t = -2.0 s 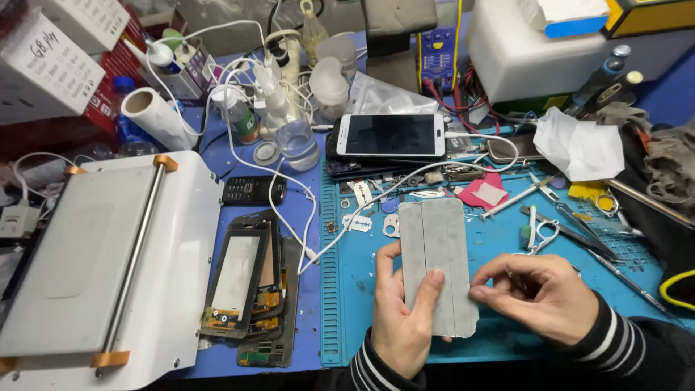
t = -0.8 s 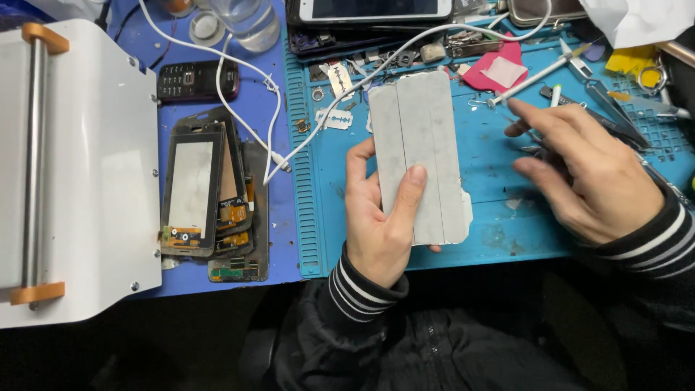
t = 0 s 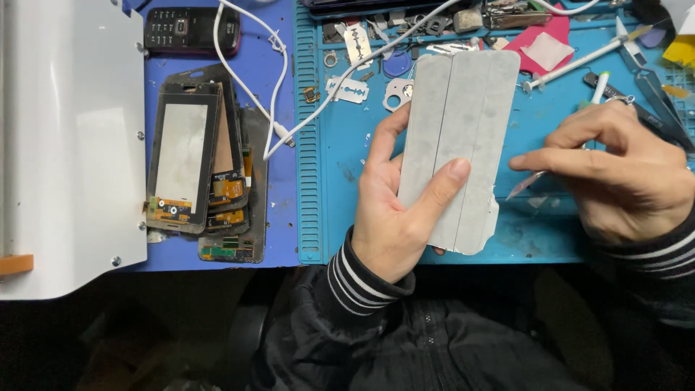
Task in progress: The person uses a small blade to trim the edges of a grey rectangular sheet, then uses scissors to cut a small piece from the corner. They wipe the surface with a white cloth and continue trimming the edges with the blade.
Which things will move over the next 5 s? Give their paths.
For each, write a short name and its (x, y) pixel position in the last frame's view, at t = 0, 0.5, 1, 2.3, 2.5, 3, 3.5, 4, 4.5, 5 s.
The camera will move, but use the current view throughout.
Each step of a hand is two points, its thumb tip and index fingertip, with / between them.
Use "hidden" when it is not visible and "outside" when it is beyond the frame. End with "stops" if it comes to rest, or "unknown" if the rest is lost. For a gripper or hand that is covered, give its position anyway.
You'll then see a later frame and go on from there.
grey rectangular sheet: (458, 150) (462, 151) (461, 150) (462, 144) (476, 148) (484, 149) (489, 155) (468, 142) (479, 143) (483, 145)
small craft knife: (530, 180) (514, 186) (516, 190) (564, 168) (524, 194) (518, 199) (512, 206) (548, 191) (508, 198) (508, 198)
left hand: (461, 166)/(427, 106) (461, 168)/(427, 107) (453, 163)/(421, 107) (453, 158)/(423, 99) (464, 165)/(438, 101) (471, 168)/(446, 100) (476, 173)/(452, 107) (449, 158)/(421, 97) (462, 161)/(438, 103) (468, 163)/(444, 107)
right hand: (568, 143)/(519, 159) (527, 170)/(503, 166) (528, 177)/(507, 175) (574, 158)/(549, 143) (545, 172)/(531, 166) (566, 182)/(520, 182) (558, 184)/(510, 189) (574, 164)/(548, 169) (556, 203)/(513, 174) (551, 198)/(511, 178)

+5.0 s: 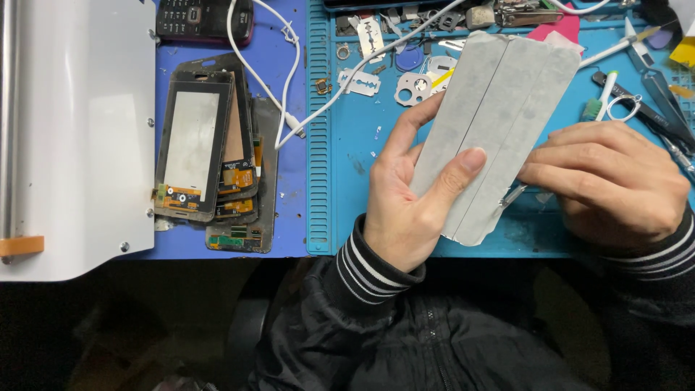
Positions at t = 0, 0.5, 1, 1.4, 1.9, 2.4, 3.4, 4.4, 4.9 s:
grey rectangular sheet: (494, 138) (495, 139) (501, 139) (485, 132) (481, 133) (452, 120) (442, 107) (435, 103) (449, 106)
small craft knife: (516, 192) (516, 193) (511, 197) (531, 192) (505, 202) (522, 180) (544, 158) (543, 212) (544, 201)
thin strip of trimmed film: hidden hidden hidden (512, 215) (512, 215) (504, 217) (478, 233) (471, 229) (474, 239)
left hand: (480, 156)/(454, 99) (479, 155)/(455, 100) (480, 159)/(461, 103) (459, 149)/(434, 91) (466, 148)/(438, 92) (433, 138)/(407, 83) (429, 126)/(401, 75) (433, 125)/(396, 80) (450, 133)/(406, 78)
right hand: (561, 192)/(519, 172) (561, 193)/(520, 173) (565, 209)/(518, 176) (573, 194)/(528, 175) (563, 213)/(508, 180) (585, 174)/(528, 165) (574, 128)/(543, 142) (518, 204)/(528, 224) (480, 212)/(494, 194)

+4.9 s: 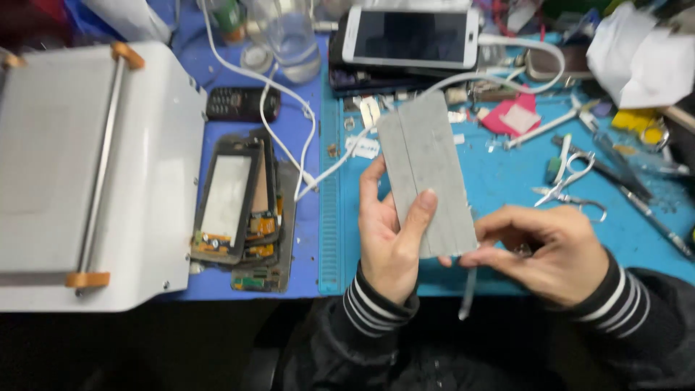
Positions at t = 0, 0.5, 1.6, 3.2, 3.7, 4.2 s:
grey rectangular sheet: (428, 176) (428, 186) (425, 225) stops
small craft knife: (519, 250) (508, 303) (584, 304) hidden hidden hidden
thin strip of trimmed film: (469, 289) (463, 302) (502, 291) (393, 292) (405, 289) (418, 286)
left hand: (430, 195)/(397, 157) (434, 197)/(395, 162) (508, 269)/(509, 261) (392, 286)/(386, 271) (405, 287)/(384, 278) (413, 284)/(401, 278)
right hand: (468, 261)/(478, 245) (477, 274)/(487, 274) (523, 281)/(537, 264) unknown

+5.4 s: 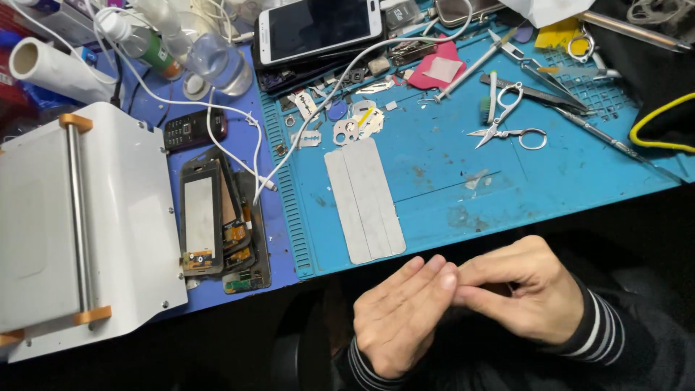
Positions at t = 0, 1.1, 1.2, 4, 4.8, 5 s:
left hand: (446, 305)/(452, 278) (403, 265)/(398, 253) (399, 264)/(391, 250) (318, 240)/(310, 221) (400, 274)/(378, 236) (406, 256)/(392, 223)
right hand: (450, 293)/(447, 289) (465, 186)/(468, 178) (459, 202)/(463, 193) unknown

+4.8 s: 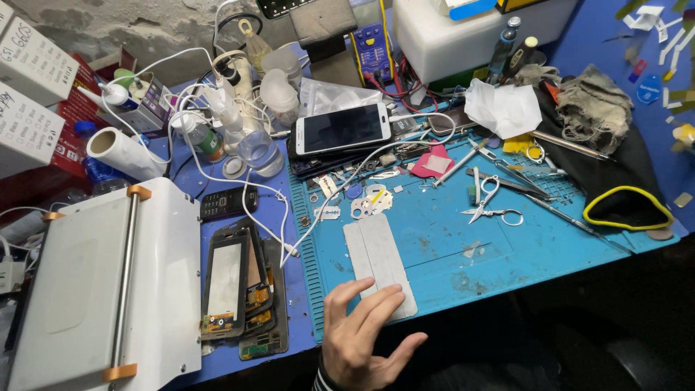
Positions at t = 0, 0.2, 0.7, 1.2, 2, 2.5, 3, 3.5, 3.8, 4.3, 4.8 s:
grey rectangular sheet: (379, 268) (384, 265) (380, 271) (377, 273) (376, 277) (373, 253) (379, 233) (385, 236) stops
small craft knife: hidden hidden (481, 174) (465, 220) (463, 242) (470, 219) (448, 249) (441, 259) (461, 241) (443, 254) (440, 249)
left hand: (422, 331)/(400, 295) (425, 315)/(410, 285) (421, 322)/(399, 301) (371, 294)/(362, 280) (416, 277)/(326, 234) (376, 248)/(372, 229) (381, 234)/(370, 213) (397, 239)/(383, 216) stops

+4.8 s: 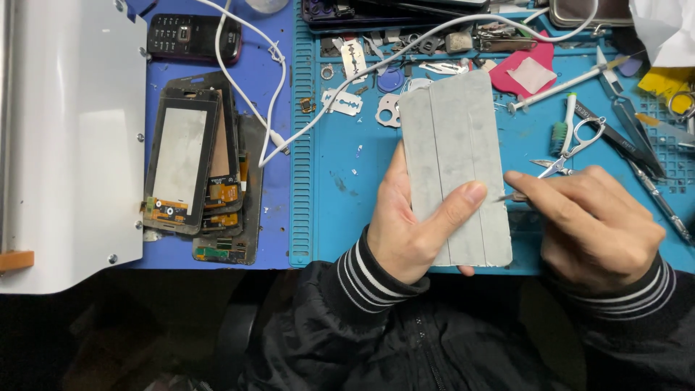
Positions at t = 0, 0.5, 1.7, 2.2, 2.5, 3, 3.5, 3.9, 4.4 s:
grey rectangular sheet: (455, 171) (452, 170) (447, 166) (449, 168) (464, 176) stops
small craft knife: (515, 198) (517, 213) (507, 198) (511, 200) (519, 197) (526, 210) (525, 196) (526, 204) (526, 207)
left hand: (480, 187)/(460, 129) (478, 187)/(458, 128) (468, 175)/(448, 134) (467, 177)/(451, 132) (477, 189)/(461, 131) (485, 198)/(467, 136) stops
right hand: (564, 201)/(514, 181) (561, 204)/(517, 188) (548, 186)/(517, 168) (549, 189)/(514, 176) (554, 189)/(521, 171) (548, 199)/(522, 187) (549, 177)/(531, 163) (547, 192)/(524, 176) (542, 201)/(523, 182)

